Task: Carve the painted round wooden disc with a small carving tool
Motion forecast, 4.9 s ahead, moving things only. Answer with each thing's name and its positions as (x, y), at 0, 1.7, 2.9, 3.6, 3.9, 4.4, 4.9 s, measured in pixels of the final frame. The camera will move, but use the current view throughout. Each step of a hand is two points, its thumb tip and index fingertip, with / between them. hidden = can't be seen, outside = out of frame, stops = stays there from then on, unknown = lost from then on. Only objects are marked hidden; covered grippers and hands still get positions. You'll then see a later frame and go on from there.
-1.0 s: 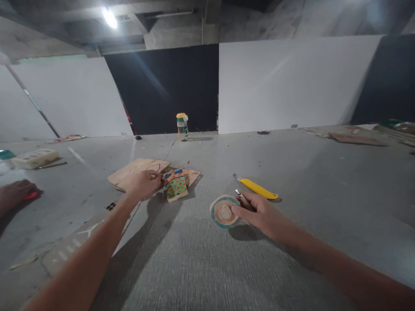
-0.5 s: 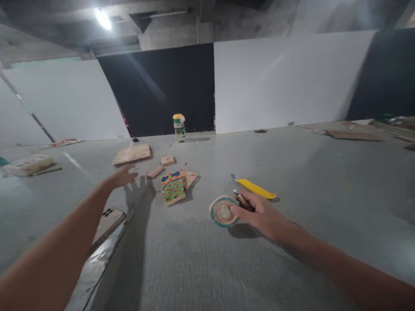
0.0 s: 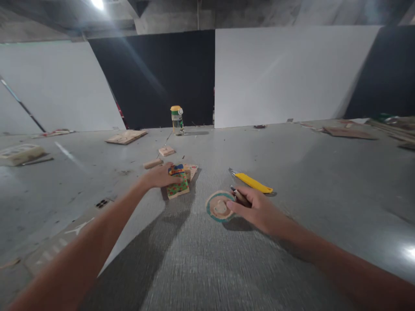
small wooden-handled carving tool: (239, 196) (228, 163) (216, 147) (227, 154) (235, 156) (232, 164) (226, 150)
yellow utility knife: (253, 182) (253, 182) (253, 182) (253, 182) (253, 182) (253, 182) (243, 182)
green and blue painted wooden block: (178, 181) hidden (179, 170) (160, 161) (150, 155) stops
yellow painted wooden block with colored spots: (191, 171) (218, 156) (212, 147) (215, 147) (206, 141) (175, 163) (178, 169)
right hand: (227, 203)/(239, 208) (227, 148)/(214, 162) (209, 148)/(208, 148) (225, 136)/(211, 151) (222, 138)/(216, 150) (220, 152)/(219, 151) (251, 185)/(254, 181)

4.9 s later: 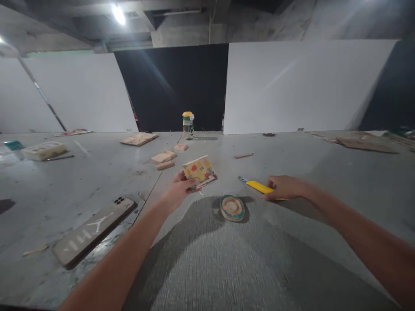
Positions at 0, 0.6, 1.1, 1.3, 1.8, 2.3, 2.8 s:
painted round wooden disc: (232, 207) (235, 200) (265, 181) stops
yellow utility knife: (261, 187) (237, 187) (249, 195) (246, 194) (236, 192) (233, 198) (235, 194)
yellow painted wooden block with colored spots: (199, 171) (192, 171) (207, 188) stops
left hand: (199, 179)/(197, 171) (189, 174)/(185, 169) (199, 188)/(201, 181) (199, 188)/(201, 185) (202, 184)/(201, 184) stops
right hand: (264, 192)/(267, 188) (233, 198)/(240, 196) (249, 199)/(241, 195) (246, 198)/(238, 196) (242, 195)/(235, 194) (241, 200)/(235, 200) (241, 200)/(236, 200)

